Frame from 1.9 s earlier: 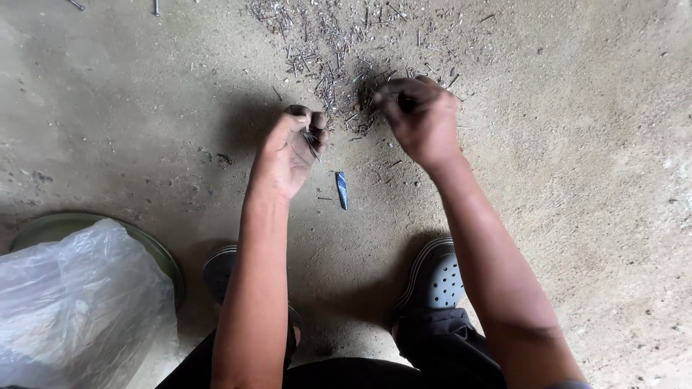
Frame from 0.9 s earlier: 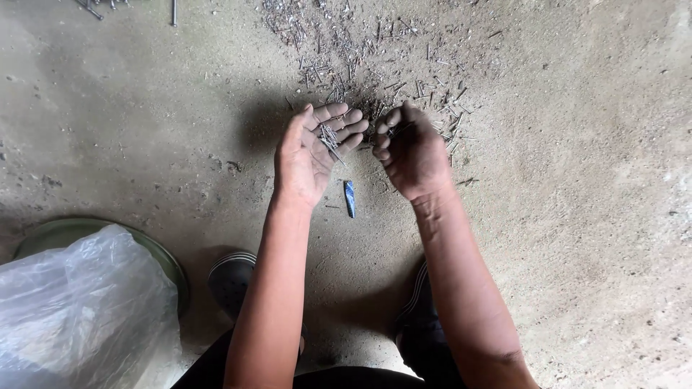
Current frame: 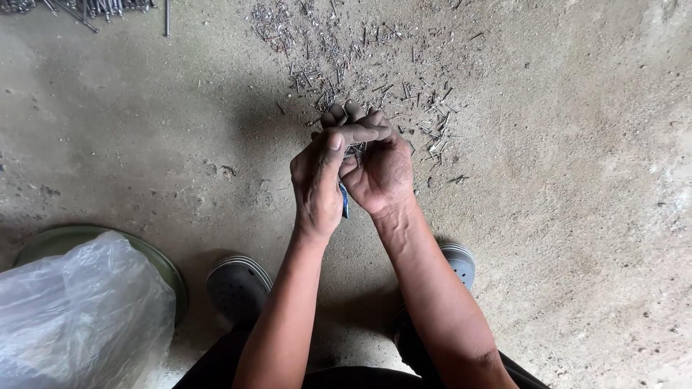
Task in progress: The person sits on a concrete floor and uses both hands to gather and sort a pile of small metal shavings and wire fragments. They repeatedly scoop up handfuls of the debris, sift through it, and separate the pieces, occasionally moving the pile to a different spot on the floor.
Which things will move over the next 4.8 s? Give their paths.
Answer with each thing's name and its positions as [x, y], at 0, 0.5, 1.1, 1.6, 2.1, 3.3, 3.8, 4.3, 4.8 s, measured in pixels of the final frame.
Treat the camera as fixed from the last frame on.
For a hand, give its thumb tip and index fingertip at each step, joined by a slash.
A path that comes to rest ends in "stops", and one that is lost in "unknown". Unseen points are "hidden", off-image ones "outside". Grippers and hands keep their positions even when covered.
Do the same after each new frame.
handful of small nails: [356, 149] [347, 145] [375, 37] hidden hidden hidden hidden hidden hidden
left hand: [338, 133]/[377, 135] [272, 127]/[312, 106] [280, 114]/[269, 94] [284, 112]/[268, 92] [290, 116]/[273, 97] stops
right hand: [372, 117]/[350, 109] [365, 118]/[342, 110] [388, 9]/[359, 5] outside outside outside outside outside outside

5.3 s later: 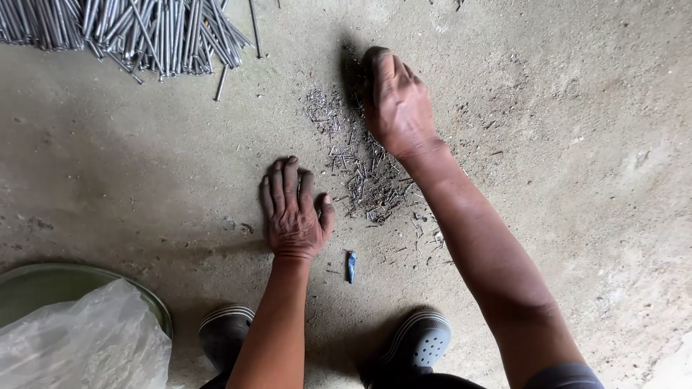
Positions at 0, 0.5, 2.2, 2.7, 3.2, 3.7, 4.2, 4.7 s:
pile of metal scraps and small nails: [372, 170] [372, 170] [372, 170] [364, 174] [385, 188] [386, 191] stops
right hand: [383, 62]/[374, 67] [393, 61]/[404, 40] [456, 10]/[458, 14] [367, 147]/[364, 126] [426, 171]/[427, 141] [452, 185]/[463, 146] [412, 239]/[454, 215] [397, 222]/[426, 190]

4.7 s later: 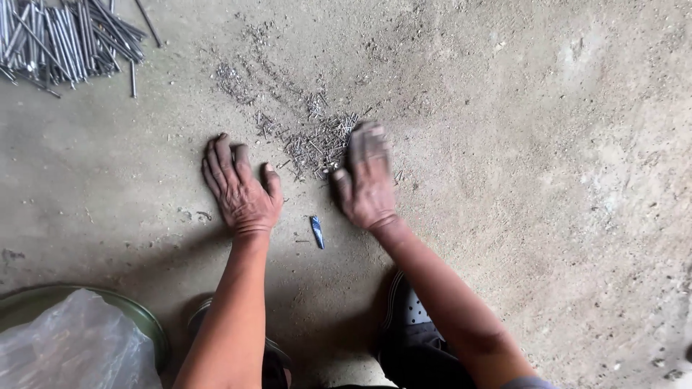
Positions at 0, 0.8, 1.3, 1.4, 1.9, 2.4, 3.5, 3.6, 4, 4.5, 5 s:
pile of metal scraps and small nails: [322, 143] [335, 155] stops
few thin short nails: hidden hidden hidden hidden hidden hidden [296, 132] [294, 127] [314, 141] hidden hidden
left hand: [265, 165]/[243, 146] [263, 167]/[243, 149] [263, 166]/[242, 147] [264, 167]/[243, 148] [296, 154]/[292, 142] [338, 131]/[338, 131] [297, 129]/[293, 112] [292, 129]/[295, 111] [301, 130]/[316, 122] [338, 136]/[353, 140] [307, 109]/[315, 99]
right hand: [339, 173]/[356, 134] [340, 157]/[336, 151] [370, 149]/[373, 142] [366, 142]/[367, 128] [359, 122]/[353, 118] [381, 134]/[381, 132] [346, 107]/[340, 105] [356, 107]/[353, 107] [359, 133]/[350, 126] [343, 119]/[324, 118] [379, 123]/[377, 128]

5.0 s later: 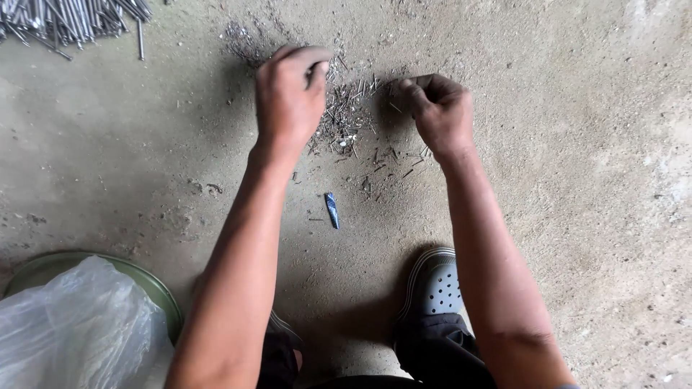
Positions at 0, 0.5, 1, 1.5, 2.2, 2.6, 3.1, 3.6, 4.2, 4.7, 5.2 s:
left hand: [321, 65]/[330, 52] [328, 63]/[328, 68] [340, 108]/[339, 98] [317, 117]/[318, 111] [327, 110]/[327, 115] [321, 115]/[326, 108] [326, 116]/[330, 115] [358, 126]/[365, 121] [329, 137]/[337, 131] [309, 141]/[315, 134] [301, 140]/[306, 126]
right hand: [404, 82]/[401, 89] [357, 67]/[358, 63] [413, 74]/[413, 80] [367, 94]/[369, 84] [423, 112]/[415, 110] [432, 97]/[413, 112] [412, 104]/[384, 112] [396, 97]/[360, 99] [387, 124]/[385, 127] [370, 137]/[366, 134] [346, 147]/[347, 143]

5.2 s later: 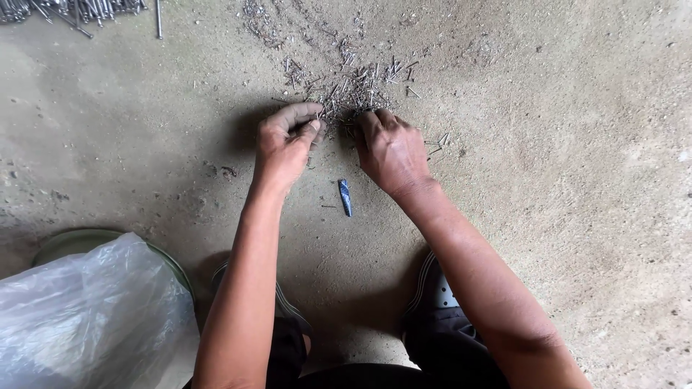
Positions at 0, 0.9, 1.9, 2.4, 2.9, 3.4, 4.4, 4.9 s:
left hand: [317, 125]/[323, 111] [322, 106]/[336, 98] [315, 107]/[318, 105] [293, 116]/[296, 105] [334, 111]/[327, 101] [337, 99]/[340, 88] [343, 99]/[342, 100] [342, 97]/[344, 75]
right hand: [362, 133]/[363, 130] [356, 97]/[354, 90] [384, 108]/[381, 102] [351, 92]/[349, 92] [346, 96]/[353, 93] [409, 94]/[410, 96] [419, 94]/[414, 95] [378, 64]/[373, 57]

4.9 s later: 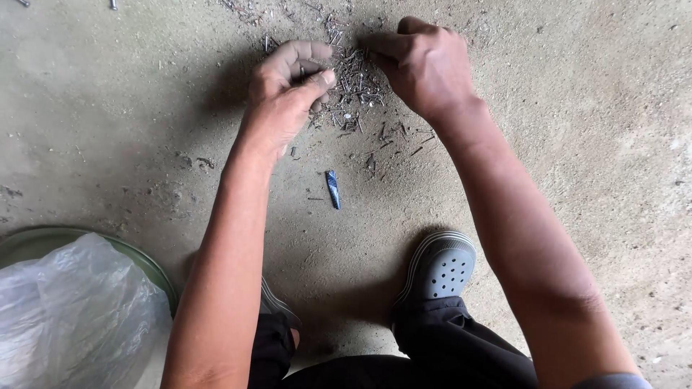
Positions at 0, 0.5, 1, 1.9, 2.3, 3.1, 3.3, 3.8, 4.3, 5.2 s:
left hand: [329, 82]/[330, 57] [324, 86]/[328, 83] [343, 89]/[344, 85] [368, 108]/[369, 105] [416, 142]/[422, 133] [414, 137]/[419, 134] [417, 136]/[424, 128] [417, 131]/[421, 129] [346, 137]/[345, 133] [352, 130]/[354, 124]
right hand: [369, 45]/[363, 36] [428, 63]/[425, 63] [456, 99]/[459, 96] [450, 132]/[456, 128] [505, 137]/[502, 130] [439, 143]/[441, 136] [458, 150]/[455, 150] [480, 132]/[468, 123] [430, 147]/[433, 146] [421, 122]/[421, 119]

